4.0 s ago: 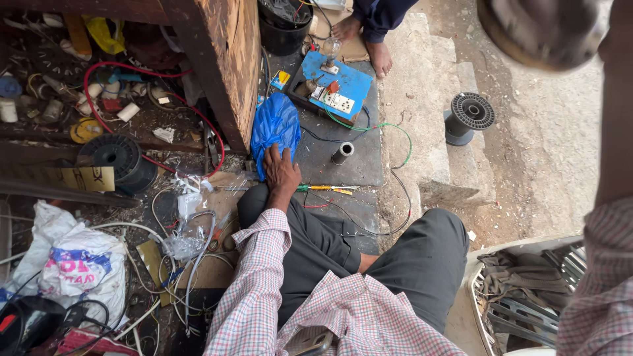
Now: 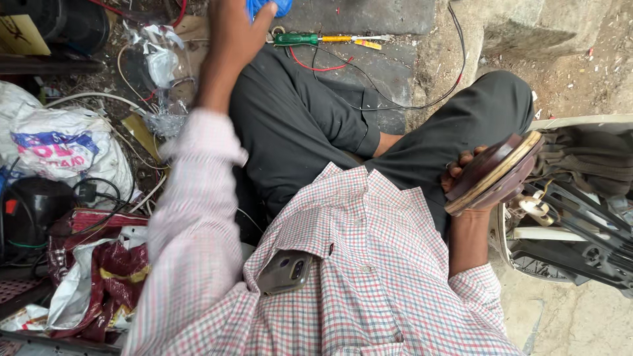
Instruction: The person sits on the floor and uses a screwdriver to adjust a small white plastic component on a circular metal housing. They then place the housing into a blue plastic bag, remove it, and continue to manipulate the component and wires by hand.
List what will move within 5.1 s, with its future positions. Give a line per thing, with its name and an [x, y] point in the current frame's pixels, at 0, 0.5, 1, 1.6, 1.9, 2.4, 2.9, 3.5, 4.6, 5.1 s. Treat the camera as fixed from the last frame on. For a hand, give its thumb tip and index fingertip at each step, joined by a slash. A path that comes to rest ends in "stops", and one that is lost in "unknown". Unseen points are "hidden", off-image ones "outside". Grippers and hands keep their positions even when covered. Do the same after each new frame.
round maroon metal fan motor housing: [494, 174] [481, 185] [492, 180] [473, 165] [446, 148] [441, 139] [554, 148] [550, 153] [566, 108] hidden
blue plastic bag: [269, 7] outside outside [381, 8] [467, 99] [451, 102] [532, 116] [527, 124] [516, 71] [536, 85]
left hand: [265, 16]/outside outside unknown
right hand: [530, 179]/[481, 154] [524, 170]/[472, 162] [522, 211]/[480, 155] [523, 168]/[491, 134] [504, 153]/[468, 125] [480, 141]/[460, 117] [579, 151]/[590, 111] [580, 164]/[590, 115] [589, 122]/[592, 81] [606, 97]/[582, 66]

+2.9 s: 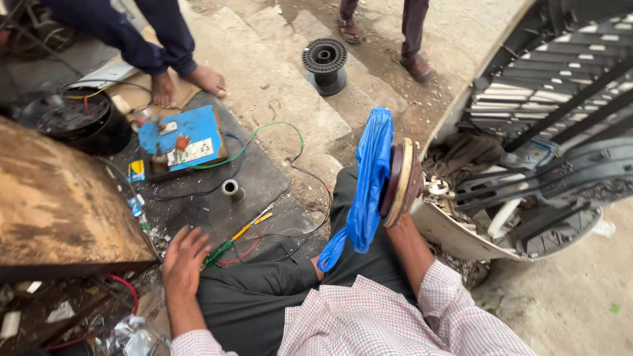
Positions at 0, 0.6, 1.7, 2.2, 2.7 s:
round maroon metal fan motor housing: [401, 183] [397, 189] [393, 156] hidden hidden
blue plastic bag: [369, 180] [367, 188] [349, 164] [377, 155] [373, 146]
left hand: [192, 240]/[191, 226] [193, 251]/[191, 242] [186, 252]/[187, 243] unknown
right hand: [413, 173]/[390, 154] [416, 180]/[389, 157] [408, 153]/[388, 135] [407, 133]/[384, 129] [411, 125]/[384, 120]

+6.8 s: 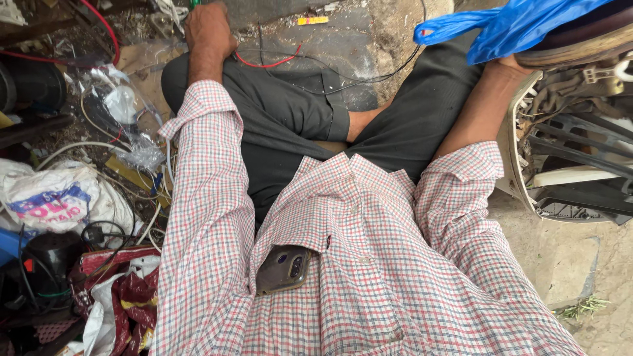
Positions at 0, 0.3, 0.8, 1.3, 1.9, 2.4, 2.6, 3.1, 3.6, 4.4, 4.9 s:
round maroon metal fan motor housing: [584, 42] [611, 12] [585, 9] [586, 7] [589, 4] [587, 5] [588, 3] [588, 3] [590, 5] stops
blue plastic bag: [519, 25] outside outside outside outside outside outside outside stops
green and yellow screwdriver: [195, 4] outside outside outside outside outside stops
left hand: [234, 36]/[228, 18] [234, 33]/[243, 17] [239, 28]/[240, 14] [224, 10]/outside [242, 20]/[238, 11] [216, 4]/[211, 1] [230, 26]/[215, 7] [222, 14]/[219, 16] [224, 18]/[220, 15] [220, 15]/[214, 17] [228, 25]/[222, 22]

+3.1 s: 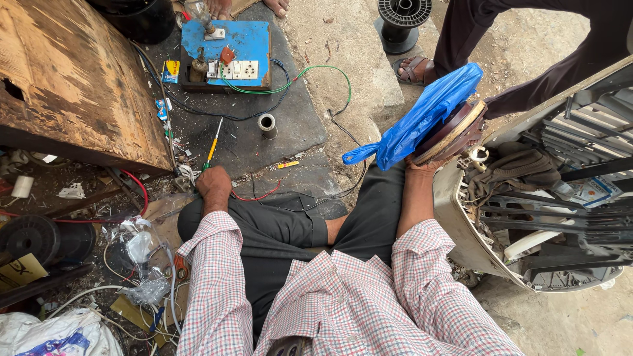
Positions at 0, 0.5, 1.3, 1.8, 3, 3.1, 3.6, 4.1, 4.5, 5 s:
left hand: [222, 176]/[220, 177] [223, 178]/[221, 176] [221, 177]/[217, 179] [227, 182]/[222, 181] [215, 173]/[211, 176] [217, 178]/[212, 183] [218, 176]/[207, 175] [223, 176]/[215, 170] [224, 177]/[220, 178] [246, 171]/[235, 167]

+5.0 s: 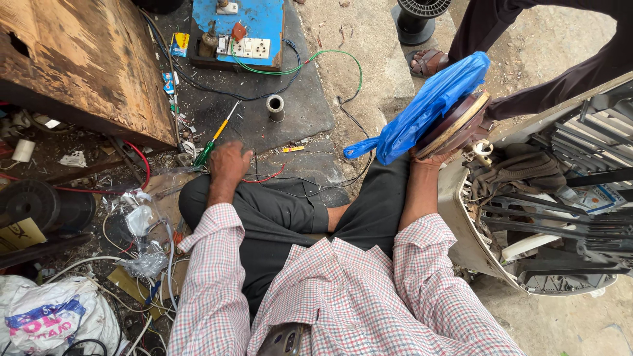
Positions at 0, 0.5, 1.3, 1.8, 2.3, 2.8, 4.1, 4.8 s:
round maroon metal fan motor housing: [454, 125] [362, 141] [311, 165] [310, 166] [308, 167] [305, 169] stops
blue plastic bag: [429, 109] [328, 143] [311, 197] [310, 199] [307, 202] [305, 205] [298, 204] [300, 205]
left hand: [252, 152]/[240, 147] [286, 154]/[311, 146] [293, 149]/[302, 146] [294, 148]/[303, 144] [290, 149]/[297, 142] [281, 148]/[293, 142] [280, 155]/[293, 149] [283, 155]/[294, 149]
right hand: [432, 99]/[477, 92] [358, 130]/[357, 116] [316, 130]/[309, 144] [317, 131]/[311, 143] [314, 132]/[302, 146] [314, 134]/[303, 145] [315, 146]/[313, 164] [318, 144]/[311, 153]

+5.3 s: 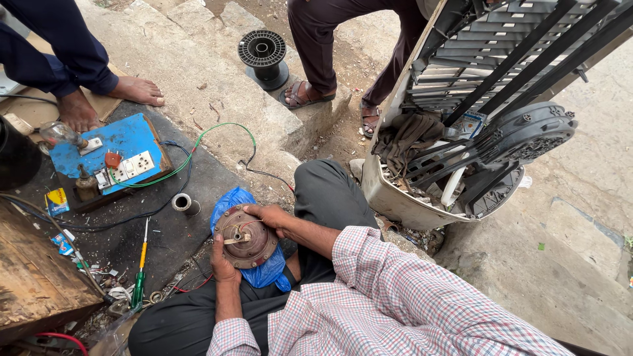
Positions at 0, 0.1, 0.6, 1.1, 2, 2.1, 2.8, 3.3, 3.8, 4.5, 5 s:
left hand: [219, 236]/[227, 225] [218, 236]/[226, 226] [218, 236]/[227, 225] [218, 235]/[228, 226] [219, 236]/[228, 227] [219, 235]/[228, 227] [219, 230]/[227, 221] [219, 224]/[225, 215] [209, 222]/[217, 210] [214, 223]/[218, 215] [224, 226]/[224, 218]
right hand: [245, 207]/[247, 219] [246, 208]/[250, 219] [245, 208]/[245, 219] [246, 208]/[246, 218] [246, 208]/[248, 220] [245, 208]/[246, 219] [245, 205]/[245, 216] [242, 201]/[238, 217] [231, 199]/[227, 215] [230, 202]/[224, 216] [244, 202]/[246, 215]

